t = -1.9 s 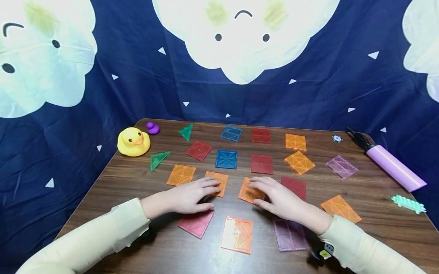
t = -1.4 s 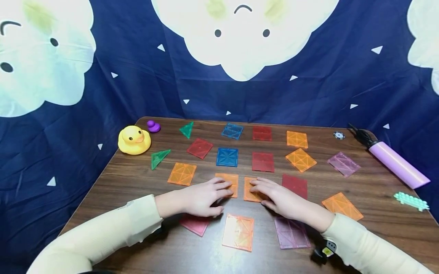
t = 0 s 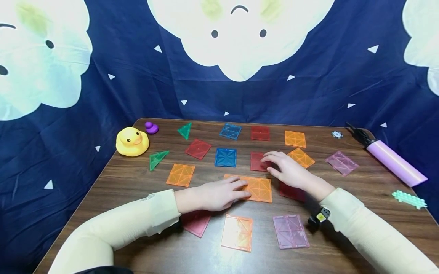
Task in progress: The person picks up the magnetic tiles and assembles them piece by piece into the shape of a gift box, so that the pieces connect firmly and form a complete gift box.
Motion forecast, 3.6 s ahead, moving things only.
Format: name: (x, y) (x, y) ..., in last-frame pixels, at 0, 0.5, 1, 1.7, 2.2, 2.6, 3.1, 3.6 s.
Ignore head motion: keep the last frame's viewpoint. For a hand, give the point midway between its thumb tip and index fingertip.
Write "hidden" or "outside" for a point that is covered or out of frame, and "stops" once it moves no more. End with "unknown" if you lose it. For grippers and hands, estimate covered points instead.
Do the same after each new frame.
blue square magnetic tile: (226, 157) (226, 157) (226, 157) (226, 157) (226, 157) (229, 159) (235, 164) (236, 165)
left hand: (237, 199) (239, 197) (240, 195) (237, 194) (223, 162) (226, 166) (232, 175) (236, 180)
right hand: (259, 166) (254, 167) (253, 172) (248, 181) (247, 185) unknown

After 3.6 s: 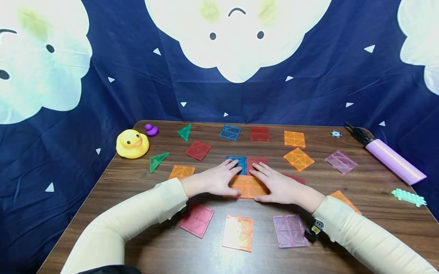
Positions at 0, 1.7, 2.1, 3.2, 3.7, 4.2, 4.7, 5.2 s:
red square magnetic tile: (294, 186) (284, 189) stops
orange square magnetic tile: (298, 159) (298, 159) (298, 159) (282, 166) stops
orange square magnetic tile: (181, 174) (181, 174) (181, 174) (181, 174) (181, 174) (181, 174) (181, 176) (203, 176)
right hand: (247, 185) (277, 194) (284, 171) (276, 171) (267, 176) (263, 188) stops

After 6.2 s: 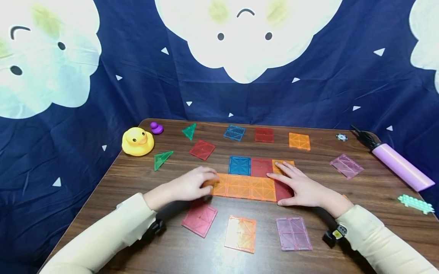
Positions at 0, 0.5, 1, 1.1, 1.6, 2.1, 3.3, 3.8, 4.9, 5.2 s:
red square magnetic tile: (202, 150) (203, 150) (211, 158) (212, 158) (217, 164) stops
red square magnetic tile: (264, 135) (264, 135) (264, 135) (264, 135) (264, 135) (264, 135) (264, 135) (264, 135) (247, 148) (241, 148)
left hand: (209, 184) (200, 157) (206, 168) (207, 169) (212, 174) (214, 175) (226, 185) (226, 186) unknown

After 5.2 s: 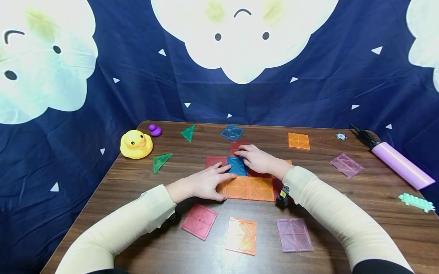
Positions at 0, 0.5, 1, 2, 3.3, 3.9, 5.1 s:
orange square magnetic tile: (299, 141) (299, 141) (298, 141) (261, 147) stops
orange square magnetic tile: (241, 236) (241, 236) (241, 236) (241, 236) (241, 236) (248, 229) (263, 211)
right hand: (233, 157) (239, 153) (290, 139) (257, 153) (266, 177) (266, 177) unknown

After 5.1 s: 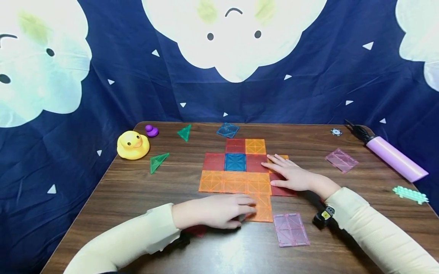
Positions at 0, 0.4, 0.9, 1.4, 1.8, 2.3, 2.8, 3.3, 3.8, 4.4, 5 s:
red square magnetic tile: (282, 184) (282, 184) (282, 184) (282, 184) (282, 184) (282, 184) (283, 184) (283, 183) (280, 180) (275, 177) (272, 175)
orange square magnetic tile: (279, 164) (279, 164) (279, 164) (279, 164) (279, 164) (279, 164) (279, 164) (277, 162) (275, 157) (270, 156) (269, 156)
orange square magnetic tile: (259, 208) (260, 207) (260, 207) (260, 207) (260, 207) (260, 207) (260, 207) (261, 207) (262, 203) (263, 195) (263, 190)
red square magnetic tile: (196, 225) (201, 221) (205, 216) (225, 211) (234, 206) (236, 206) (237, 207) (237, 208) hidden hidden hidden
left hand: (244, 220) (205, 222) (200, 225) (221, 217) (229, 212) (236, 214) (246, 208) (245, 207) (246, 205) (246, 197) (243, 189)

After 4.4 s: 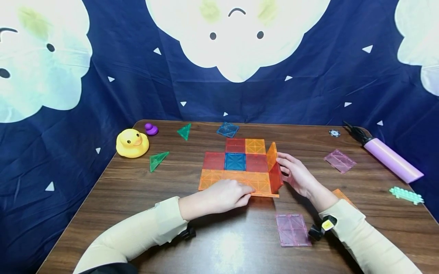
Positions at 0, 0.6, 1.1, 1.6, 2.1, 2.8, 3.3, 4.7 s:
orange square magnetic tile: (211, 180) (211, 180) (211, 180) (211, 180) (211, 179) (212, 177) (216, 176) (222, 174)
red square magnetic tile: (214, 161) (214, 161) (214, 161) (214, 161) (214, 160) (214, 158) (219, 155) (224, 156)
left hand: (247, 197) (244, 188) (245, 185) (200, 152) (195, 160) (194, 158) (208, 158) (217, 171)
right hand: (270, 157) (268, 157) (268, 157) (267, 158) (268, 157) (267, 157) (268, 157) (268, 144)

